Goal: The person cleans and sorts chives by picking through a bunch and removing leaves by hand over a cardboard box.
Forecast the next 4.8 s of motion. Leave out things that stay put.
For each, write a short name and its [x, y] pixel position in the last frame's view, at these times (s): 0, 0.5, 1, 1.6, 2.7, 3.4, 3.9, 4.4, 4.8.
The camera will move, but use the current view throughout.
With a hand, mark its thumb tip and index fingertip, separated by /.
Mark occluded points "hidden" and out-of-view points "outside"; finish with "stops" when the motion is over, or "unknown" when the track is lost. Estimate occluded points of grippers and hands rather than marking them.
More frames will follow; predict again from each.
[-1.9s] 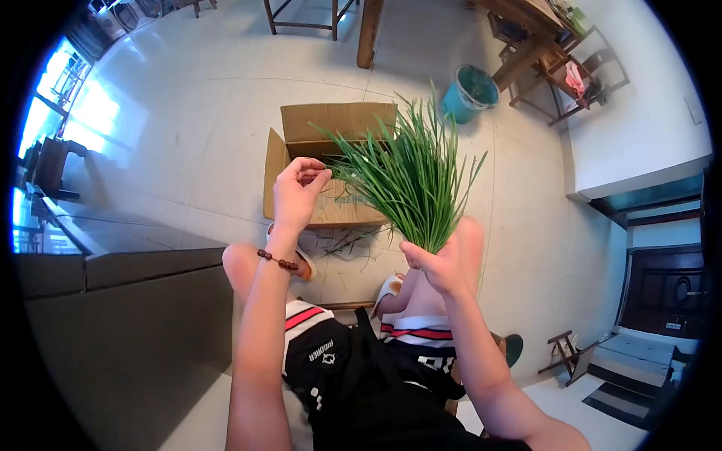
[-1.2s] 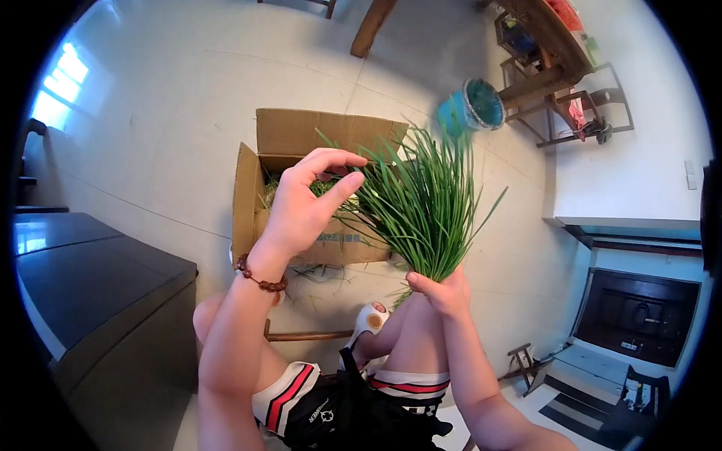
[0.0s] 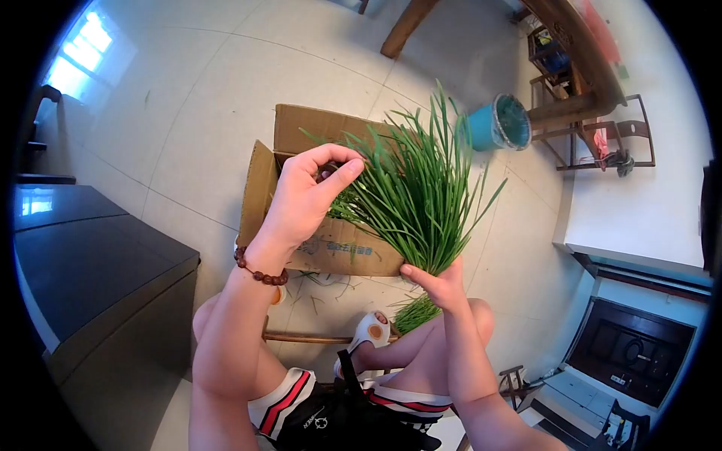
bunch of green chives: [423, 198] [420, 197] [420, 196] [414, 197] [432, 188] [430, 188] [440, 184] [428, 182] [419, 178]
left hand: [357, 165]/[359, 166] [351, 154]/[348, 158] [349, 162]/[349, 157] [358, 163]/[358, 152] [358, 199]/[356, 191] [367, 175]/[368, 170] [334, 161]/[334, 161] [403, 189]/[412, 185] [371, 151]/[388, 156]
right hand: [403, 268]/[409, 245] [404, 264]/[412, 243] [403, 263]/[412, 240] [400, 265]/[407, 242] [421, 246]/[428, 235] [416, 249]/[423, 236] [432, 245]/[437, 231] [426, 251]/[423, 236] [421, 250]/[417, 238]

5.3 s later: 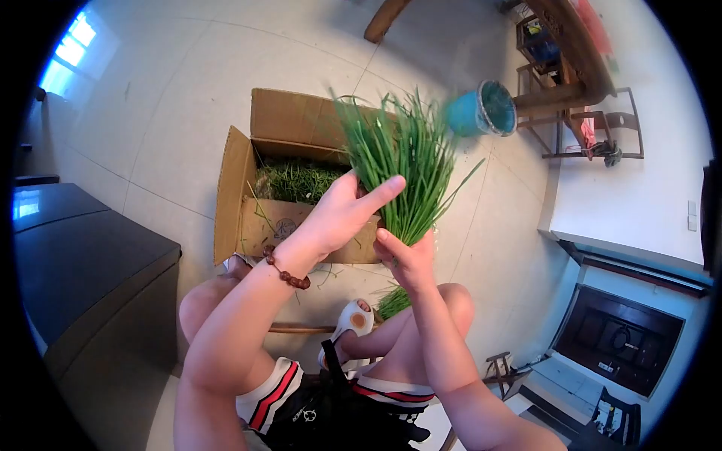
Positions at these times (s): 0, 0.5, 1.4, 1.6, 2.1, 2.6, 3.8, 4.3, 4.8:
left hand: [396, 177]/[397, 173] [374, 166]/[386, 145] [296, 111]/[285, 87] [322, 119]/[318, 113] [332, 133]/[325, 115] [380, 175]/[355, 128] [360, 154]/[356, 133] [385, 183]/[385, 165] [387, 183]/[388, 169]
right hand: [379, 233]/[389, 217] [377, 235]/[386, 220] [380, 237]/[391, 224] [377, 237]/[387, 220] [376, 237]/[384, 219] [376, 238]/[387, 217] [373, 239]/[382, 216] [368, 239]/[375, 221] [369, 239]/[374, 223]

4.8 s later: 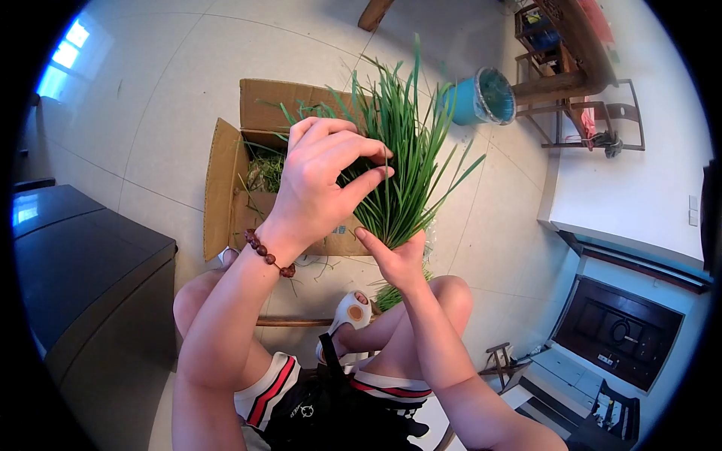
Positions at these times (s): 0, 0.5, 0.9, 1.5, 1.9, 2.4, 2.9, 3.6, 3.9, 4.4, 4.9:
bunch of green chives: [398, 163] [396, 164] [398, 163] [398, 161] [392, 161] [388, 161] [392, 158] [379, 157] [380, 148] [375, 139] [382, 132]
left hand: [377, 172]/[378, 157] [366, 161]/[368, 153] [359, 148]/[357, 138] [373, 180]/[382, 169] [363, 164]/[367, 158] [325, 120]/[328, 114] [381, 203]/[369, 194] [405, 209]/[407, 195] [400, 200]/[404, 187] [401, 179]/[402, 171] [383, 154]/[394, 155]
right hand: [360, 232]/[365, 215] [361, 230]/[367, 214] [364, 230]/[372, 210] [362, 228]/[375, 200] [361, 229]/[372, 204] [363, 229]/[373, 207] [370, 215]/[382, 193] [360, 224]/[372, 205] [363, 228]/[388, 203] [401, 158]/[393, 159] [415, 147]/[407, 141]

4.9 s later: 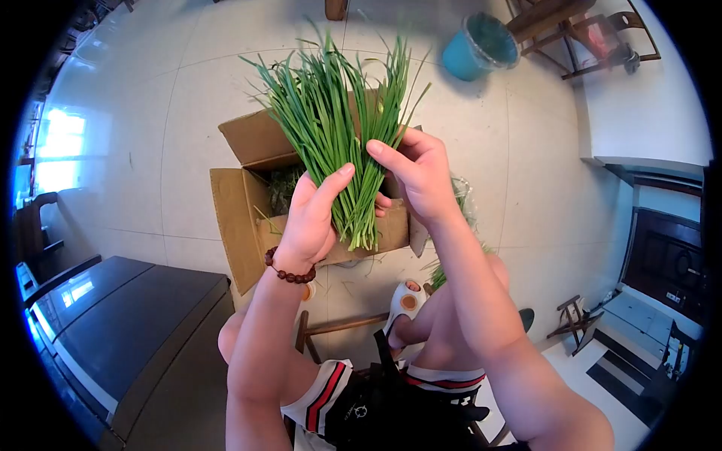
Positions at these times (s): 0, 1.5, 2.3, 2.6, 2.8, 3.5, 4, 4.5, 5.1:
bunch of green chives: [336, 141] [347, 138] [355, 139] [347, 136] [357, 135] [367, 134] [370, 133] [367, 136] [328, 149]
left hand: [344, 164]/[362, 157] [371, 178]/[375, 164] [354, 171]/[373, 152] [378, 188]/[376, 166] [385, 190]/[384, 169] [390, 196]/[388, 183] [393, 200]/[389, 185] [386, 203]/[381, 191] [347, 214]/[340, 195]
right hand: [374, 145]/[367, 139] [371, 151]/[380, 110] [383, 142]/[388, 119] [370, 151]/[377, 121] [387, 138]/[386, 125] [435, 121]/[417, 102] [442, 125]/[436, 112] [478, 104]/[463, 97] [488, 103]/[470, 98]

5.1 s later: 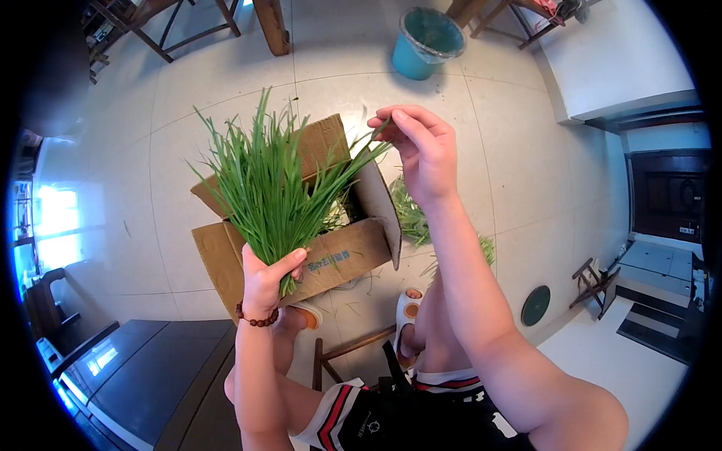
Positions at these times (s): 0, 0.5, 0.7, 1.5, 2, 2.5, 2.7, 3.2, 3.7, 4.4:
bunch of green chives: [272, 197] [264, 200] [279, 204] [308, 207] [338, 214] [334, 213] [334, 211] [260, 182] [325, 172] [352, 201]
left hand: [302, 251]/[294, 234] [297, 260]/[290, 250] [305, 269]/[296, 245] [317, 269]/[308, 247] [318, 270]/[318, 250] [317, 266]/[316, 246] [321, 261]/[318, 239] [299, 225]/[286, 214] [347, 245]/[327, 222] [372, 272]/[363, 268]
right hand: [400, 112]/[382, 113] [382, 118]/[369, 118] [354, 130]/[335, 130] [370, 141]/[357, 131] [323, 188]/[309, 132] [337, 181]/[320, 128] [344, 179]/[325, 122] [322, 171]/[322, 168] [296, 195]/[301, 187] [356, 122]/[332, 141]

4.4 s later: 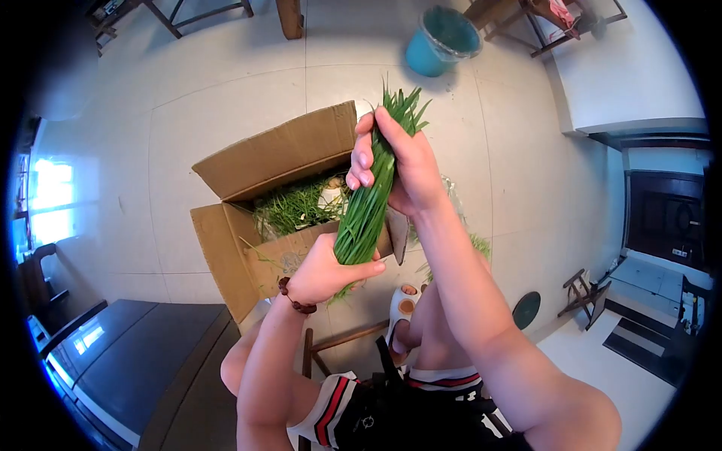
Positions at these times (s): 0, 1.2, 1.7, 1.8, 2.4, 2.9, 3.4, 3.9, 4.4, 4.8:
bunch of green chives: [371, 192] [372, 184] [364, 180] [365, 180] [319, 176] [315, 178] [319, 177] [316, 175] [313, 170] [316, 166]
left hand: [383, 266]/[373, 261] [380, 265]/[374, 257] [374, 259]/[369, 250] [373, 258]/[368, 246] [348, 241]/[342, 224] [345, 239]/[340, 228] [346, 241]/[340, 228] [346, 241]/[340, 224] [343, 234]/[336, 225] [332, 226]/[325, 224]
right hand: [386, 110]/[358, 127] [465, 90]/[366, 87] [470, 89]/[377, 84] [468, 88]/[386, 83] [366, 177]/[364, 168] [358, 178]/[358, 172] [371, 142]/[368, 138] [374, 137]/[377, 139] [370, 137]/[377, 132] [365, 146]/[370, 144]

